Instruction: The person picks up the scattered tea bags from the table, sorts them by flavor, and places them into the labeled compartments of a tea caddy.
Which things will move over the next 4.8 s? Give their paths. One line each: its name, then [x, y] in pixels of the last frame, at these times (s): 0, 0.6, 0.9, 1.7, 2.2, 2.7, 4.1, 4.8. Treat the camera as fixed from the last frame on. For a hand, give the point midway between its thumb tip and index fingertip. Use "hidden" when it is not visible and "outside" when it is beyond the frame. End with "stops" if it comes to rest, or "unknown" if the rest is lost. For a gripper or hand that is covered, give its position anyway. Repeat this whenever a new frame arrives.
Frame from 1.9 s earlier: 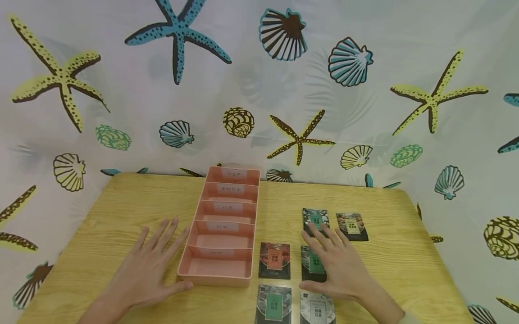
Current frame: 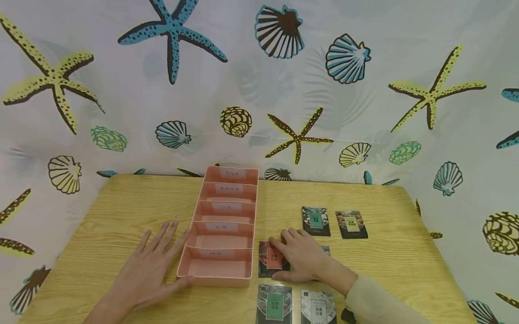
red and black tea bag: [274, 259] [275, 258] [275, 258] [277, 259] [280, 257] [280, 238] [240, 222] [229, 235]
right hand: [255, 248] [257, 246] [258, 245] [262, 243] [263, 239] [265, 225] [234, 212] [219, 223]

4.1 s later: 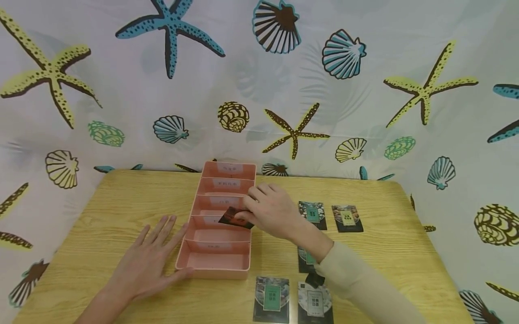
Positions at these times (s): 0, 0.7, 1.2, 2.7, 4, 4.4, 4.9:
red and black tea bag: [238, 216] [227, 229] [224, 236] [229, 231] stops
right hand: [231, 206] [217, 217] [215, 225] [237, 231] [252, 279] stops

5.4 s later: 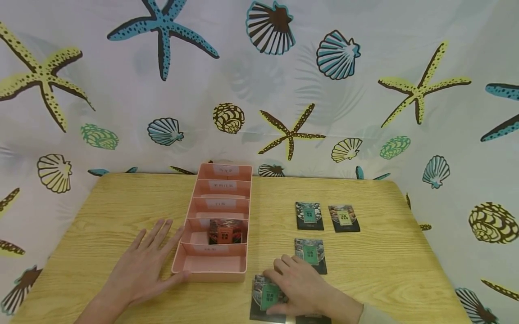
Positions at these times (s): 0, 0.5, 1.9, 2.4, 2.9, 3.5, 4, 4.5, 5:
green and black tea bag: [269, 298] [272, 296] [276, 267] [271, 256] [263, 247] [246, 245] [231, 251] [224, 259] [222, 264]
right hand: [250, 280] [254, 276] [258, 247] [256, 238] [249, 230] [235, 228] [219, 230] [211, 241] [210, 249]

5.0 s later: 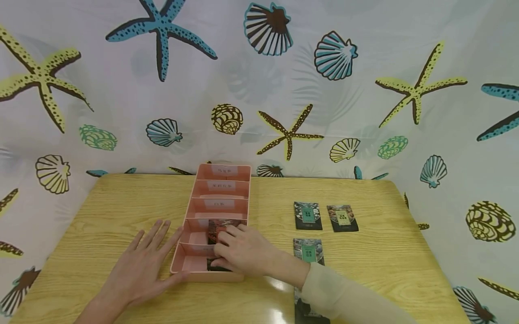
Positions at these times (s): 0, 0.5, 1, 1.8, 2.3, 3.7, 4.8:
right hand: [209, 249] [210, 249] [216, 245] [246, 239] [266, 237] [284, 241] [284, 231]

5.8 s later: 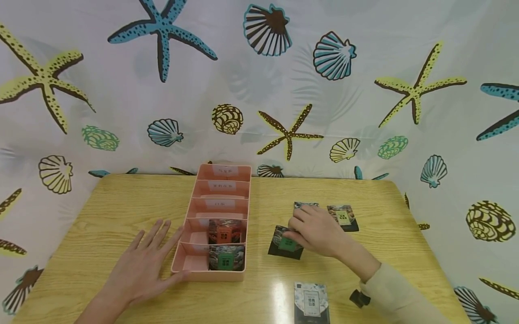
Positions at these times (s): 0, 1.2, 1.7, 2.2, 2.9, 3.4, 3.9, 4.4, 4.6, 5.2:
green and black tea bag: [287, 242] [241, 245] [230, 249] [225, 256] stops
right hand: [272, 225] [233, 228] [221, 229] [217, 237] [215, 244] [222, 242] [238, 247] [258, 258] [265, 264] [281, 276]

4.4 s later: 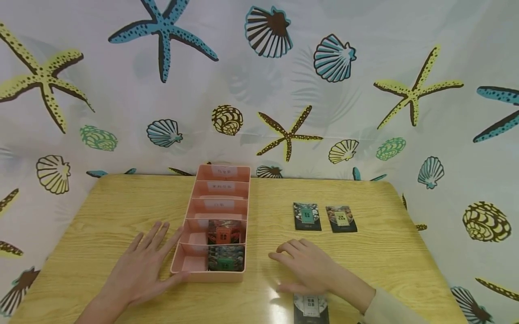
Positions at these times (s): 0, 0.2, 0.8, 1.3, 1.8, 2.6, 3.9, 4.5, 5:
white and black tea bag: [311, 305] [311, 305] [311, 305] [309, 303] [308, 300] [299, 291] [283, 246] [273, 220] [260, 206]
right hand: [257, 259] [265, 264] [280, 277] [284, 281] [282, 280] [276, 271] [267, 229] [260, 206] [249, 193]

